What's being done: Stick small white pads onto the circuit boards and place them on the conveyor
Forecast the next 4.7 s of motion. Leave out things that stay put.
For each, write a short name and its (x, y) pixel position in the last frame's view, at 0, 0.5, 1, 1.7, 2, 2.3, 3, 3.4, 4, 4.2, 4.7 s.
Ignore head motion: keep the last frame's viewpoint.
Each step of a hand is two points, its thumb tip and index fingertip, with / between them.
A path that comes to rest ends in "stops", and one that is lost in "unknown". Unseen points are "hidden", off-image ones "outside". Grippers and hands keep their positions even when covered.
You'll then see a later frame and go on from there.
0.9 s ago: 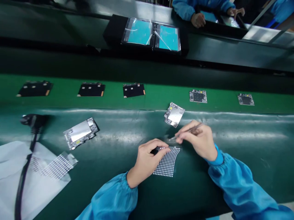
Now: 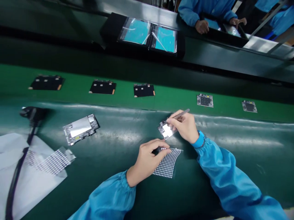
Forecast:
metal tweezers: (177, 116) (175, 118) (175, 123) (178, 93) (157, 94) (196, 103) (188, 139) (183, 140) stops
circuit board with silver shield: (167, 128) (166, 129) (166, 127) (197, 111) (216, 101) stops
circuit board with silver shield: (144, 90) (144, 90) (144, 90) (144, 90) (160, 87) (174, 108) (169, 131) stops
right hand: (167, 119)/(170, 120) (165, 121)/(168, 122) (167, 124)/(169, 125) (178, 96)/(174, 93) (158, 93)/(163, 92) (186, 103)/(185, 112) (179, 147)/(180, 141) (173, 143)/(177, 146) (171, 143)/(174, 145) (174, 141)/(176, 143) (172, 143)/(174, 146)

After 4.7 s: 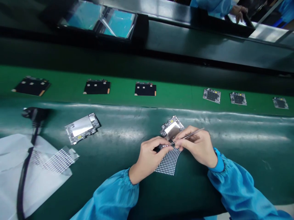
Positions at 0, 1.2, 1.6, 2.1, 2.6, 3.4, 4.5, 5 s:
metal tweezers: (186, 136) (178, 122) (177, 127) (177, 131) (178, 129) (202, 101) (209, 135) (185, 144)
circuit board with silver shield: (172, 128) (172, 128) (172, 128) (172, 128) (169, 129) (202, 94) (232, 96) (232, 96)
right hand: (174, 140)/(176, 144) (166, 126)/(170, 127) (167, 129)/(169, 130) (166, 132)/(167, 133) (167, 130)/(168, 131) (202, 102)/(194, 98) (207, 125)/(192, 134) (175, 148)/(176, 147)

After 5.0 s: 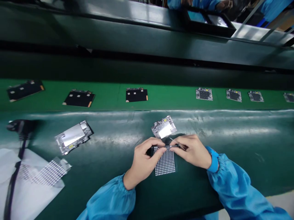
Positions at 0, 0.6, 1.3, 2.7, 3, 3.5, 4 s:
metal tweezers: (179, 144) (189, 135) (183, 137) (171, 121) (171, 122) (171, 122) (174, 138)
right hand: (169, 149)/(170, 148) (186, 132)/(182, 137) (177, 140)/(177, 145) (161, 124)/(162, 124) (162, 125)/(162, 125) (161, 125)/(161, 125) (182, 136)/(168, 128)

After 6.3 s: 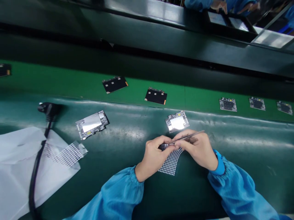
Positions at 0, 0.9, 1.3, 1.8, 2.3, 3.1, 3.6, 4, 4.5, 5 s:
metal tweezers: (185, 137) (187, 112) (185, 112) (184, 117) (191, 118) (179, 94) (208, 123) (191, 138) (183, 135) (183, 134)
circuit board with silver shield: (177, 122) (177, 122) (177, 122) (177, 122) (176, 122) (219, 101) stops
circuit board with silver shield: (156, 96) (156, 96) (156, 96) (156, 96) (156, 96) (183, 92) (178, 118) stops
right hand: (175, 141)/(174, 147) (177, 114)/(177, 115) (175, 115)/(174, 116) (174, 118)/(173, 118) (179, 121)/(176, 122) (182, 95)/(184, 95) (200, 122)/(195, 126) (179, 145)/(177, 141) (170, 141)/(172, 141) (170, 140)/(173, 140)

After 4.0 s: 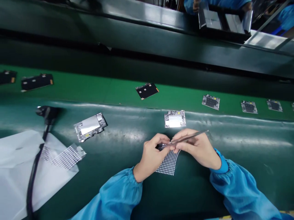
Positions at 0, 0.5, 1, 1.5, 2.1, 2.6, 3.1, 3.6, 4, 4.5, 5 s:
metal tweezers: (187, 137) (180, 136) (180, 135) (179, 135) (184, 106) (180, 108) (180, 110) (203, 113) (173, 99) (180, 94) (197, 120)
circuit board with silver shield: (175, 119) (175, 119) (175, 119) (175, 119) (175, 119) (175, 119) (175, 119) (193, 108) (216, 98) stops
circuit board with silver shield: (147, 91) (147, 91) (147, 91) (147, 91) (147, 91) (147, 91) (147, 91) (147, 91) (147, 91) (191, 87) (175, 118)
right hand: (176, 145)/(173, 141) (168, 141)/(170, 142) (167, 141)/(170, 141) (167, 140)/(171, 139) (173, 110)/(176, 111) (170, 111)/(173, 112) (170, 112)/(172, 113) (197, 113)/(194, 114) (173, 100)/(179, 97) (186, 94)/(188, 95) (188, 122)/(186, 123)

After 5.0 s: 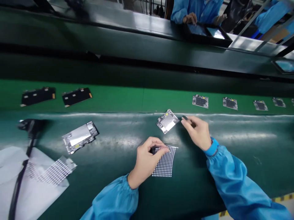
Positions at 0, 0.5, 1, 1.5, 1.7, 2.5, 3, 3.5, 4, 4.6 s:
metal tweezers: (188, 121) (183, 142) (184, 142) (193, 142) (195, 147) (192, 145) (185, 117) (174, 114) (173, 119) (175, 120)
sheet of small white pads: (164, 162) (169, 158) (167, 156) (167, 157) stops
right hand: (180, 124)/(179, 124) (173, 146)/(172, 144) (174, 143)/(174, 146) (185, 148)/(183, 144) (183, 151)/(182, 148) (182, 148)/(180, 148) (175, 120)/(178, 119) (164, 117)/(167, 116) (165, 122)/(165, 121) (165, 125)/(165, 123)

